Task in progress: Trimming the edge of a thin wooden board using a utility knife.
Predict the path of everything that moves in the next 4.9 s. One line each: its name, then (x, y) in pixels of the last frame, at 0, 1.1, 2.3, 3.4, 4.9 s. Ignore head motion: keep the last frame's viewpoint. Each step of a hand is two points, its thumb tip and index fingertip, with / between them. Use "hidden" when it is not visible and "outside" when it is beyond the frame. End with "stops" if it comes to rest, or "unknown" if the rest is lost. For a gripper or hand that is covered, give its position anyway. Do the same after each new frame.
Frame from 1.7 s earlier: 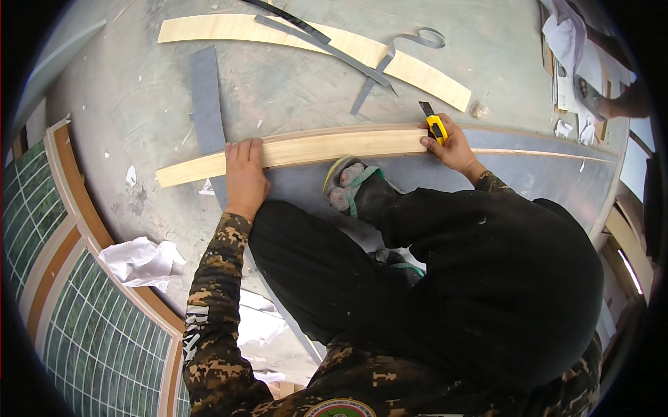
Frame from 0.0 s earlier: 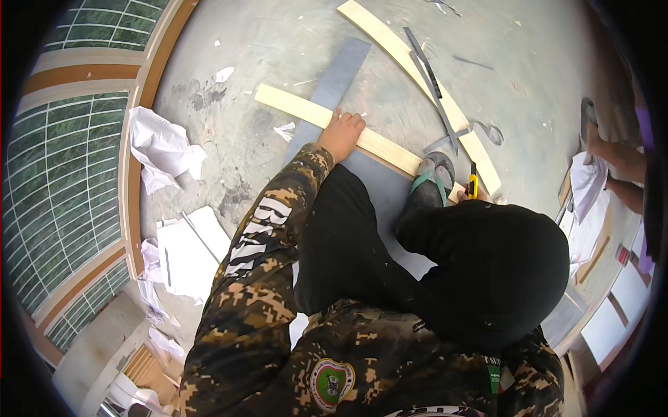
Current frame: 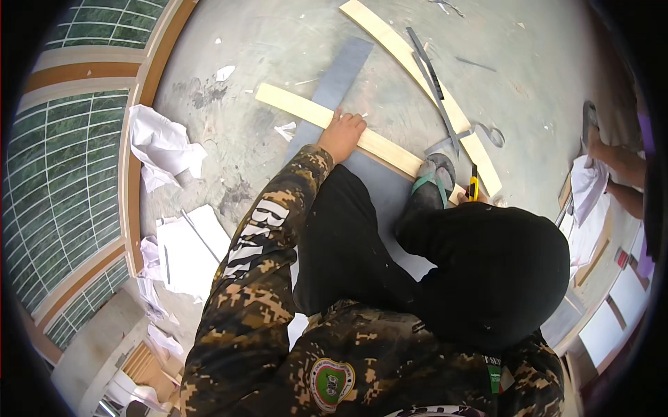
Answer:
yellow utility knife: (474, 186) (336, 120) (326, 117) (347, 121) (351, 126)
thin pale wooden board: (368, 141) (333, 138) (332, 140) (339, 139) (343, 142)
left hand: (353, 133)/(359, 124) (314, 121)/(308, 126) (316, 125)/(308, 130) (321, 123)/(311, 129) (320, 125)/(308, 135)
right hand: (467, 187)/(468, 185) (346, 130)/(337, 112) (335, 120)/(327, 115) (354, 124)/(346, 117) (358, 127)/(352, 124)

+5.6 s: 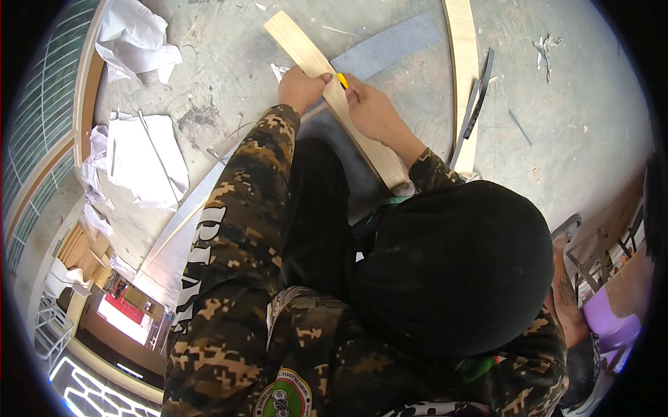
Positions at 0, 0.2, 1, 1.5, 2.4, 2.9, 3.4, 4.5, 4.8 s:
yellow utility knife: (343, 81) (341, 80) (359, 105) (345, 88) (352, 98) (337, 78) (372, 107) hidden hidden
thin pale wooden board: (338, 102) (337, 101) (338, 102) (336, 103) (334, 102) (330, 100) (335, 97) (354, 91) (364, 83)
left hand: (329, 75)/(311, 75) (326, 75)/(309, 75) (325, 76)/(309, 74) (325, 75)/(309, 74) (322, 77)/(306, 75) (320, 75)/(307, 73) (326, 75)/(309, 73) (366, 104)/(377, 99) (372, 104)/(378, 97)
right hand: (349, 89)/(344, 75) (349, 88)/(344, 74) (366, 114)/(361, 102) (351, 99)/(348, 85) (357, 105)/(353, 93) (342, 85)/(333, 79) (364, 115)/(372, 106) (468, 191)/(475, 195) (482, 167)/(489, 169)

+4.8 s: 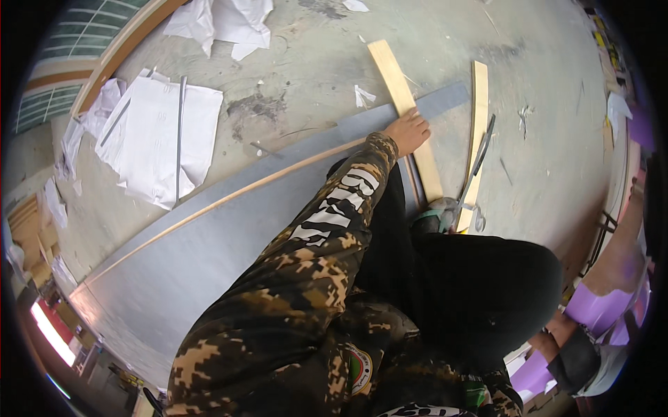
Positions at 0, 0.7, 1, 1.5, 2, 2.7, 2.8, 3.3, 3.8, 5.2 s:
yellow utility knife: hidden (442, 95) (444, 96) (450, 112) (459, 106) (454, 116) (452, 117) (449, 119) (447, 118) (455, 112)
thin pale wooden board: (411, 123) (352, 155) (337, 137) (354, 141) (362, 136) (373, 131) (371, 132) (366, 136) stops
left hand: (415, 140)/(418, 136) (322, 185)/(312, 171) (315, 159)/(303, 141) (314, 167)/(305, 142) (308, 167)/(302, 143) (300, 167)/(298, 144) (296, 170)/(296, 145) (290, 172)/(290, 150) (284, 176)/(284, 153) (282, 175)/(283, 155)
right hand: (481, 198)/(484, 201) (432, 103)/(440, 107) (432, 100)/(436, 101) (440, 117)/(442, 117) (446, 109)/(448, 109) (441, 116)/(440, 120) (439, 118)/(439, 121) (436, 120)/(435, 123) (436, 116)/(436, 122) (440, 111)/(443, 114)

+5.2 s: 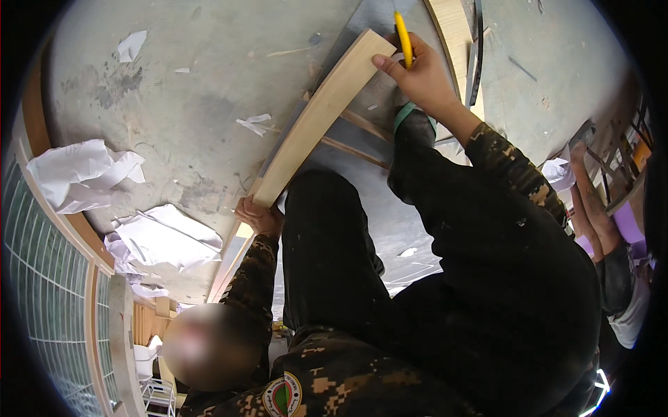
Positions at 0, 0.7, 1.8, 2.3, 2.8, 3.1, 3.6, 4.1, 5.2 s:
yellow utility knife: (403, 38) (358, 41) (326, 24) (294, 38) (279, 163) (284, 155) (279, 160) (275, 168) (280, 162)
thin pale wooden board: (297, 146) (292, 160) (289, 156) (285, 162) (290, 161) stops
left hand: (266, 199)/(251, 194) (280, 191)/(259, 185) (277, 175)/(258, 172) (277, 174)/(260, 170) (280, 176)/(264, 171) stops
right hand: (374, 59)/(386, 45) (355, 77)/(368, 41) (359, 61)/(352, 22) (335, 57)/(316, 28) (293, 167)/(292, 150) (296, 158)/(295, 143) (291, 162)/(291, 148) (284, 161)/(282, 154) (290, 161)/(290, 147)

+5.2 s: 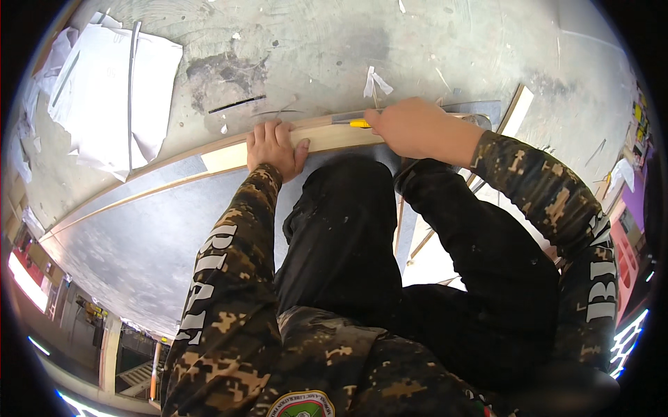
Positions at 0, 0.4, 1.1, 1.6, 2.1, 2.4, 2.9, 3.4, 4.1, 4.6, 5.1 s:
yellow utility knife: (360, 124) (360, 124) (399, 118) (438, 118) (461, 111) (374, 121) (360, 123) (373, 121) (424, 117) (444, 118) (473, 117)
right hand: (378, 131)/(380, 122) (384, 129)/(379, 121) (421, 126)/(415, 118) (460, 128)/(452, 117) (479, 122)/(476, 113) (392, 133)/(394, 122) (376, 133)/(381, 124) (396, 127)/(393, 120) (446, 128)/(437, 117) (462, 128)/(458, 117) (489, 126)/(484, 113)

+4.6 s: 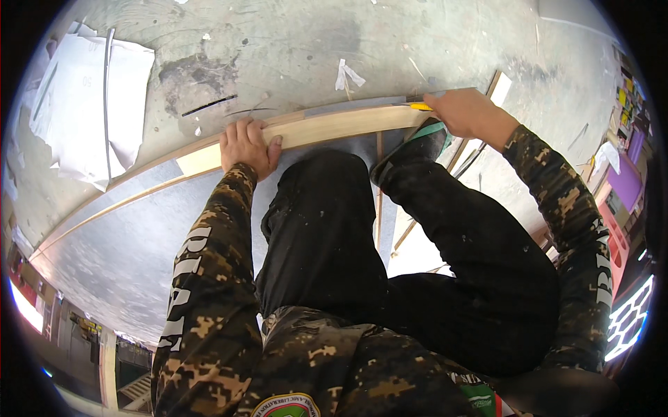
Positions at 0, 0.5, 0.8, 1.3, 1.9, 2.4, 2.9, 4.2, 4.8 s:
yellow utility knife: (421, 106) (450, 105) (357, 114) (332, 113) (491, 101) (453, 176) (456, 164) (463, 165) (471, 156)
thin pale wooden board: (306, 130) (309, 133) (308, 131) (307, 127) (307, 122) (321, 87) (249, 18) (266, 20) (266, 20)
thin pale wooden board: (472, 138) (472, 138) (472, 138) (472, 138) (472, 138) (462, 141) (458, 145) (459, 148) (471, 137)
narrow grey laminate strip: hidden hidden hidden hidden (356, 92) (356, 92) (356, 92) (328, 49) (229, 125)
left hand: (275, 139)/(259, 121) (273, 140)/(257, 124) (275, 140)/(258, 122) (276, 141)/(259, 124) (274, 141)/(252, 121) (259, 128)/(243, 106) (221, 72)/(201, 50) (298, 81)/(304, 68) (240, 157)/(238, 145)
right hand: (439, 116)/(435, 105) (468, 113)/(462, 100) (375, 122)/(374, 111) (350, 117)/(352, 109) (485, 111)/(483, 112) (434, 175)/(452, 176) (435, 169)/(458, 168) (443, 160)/(460, 166) (452, 154)/(464, 155)

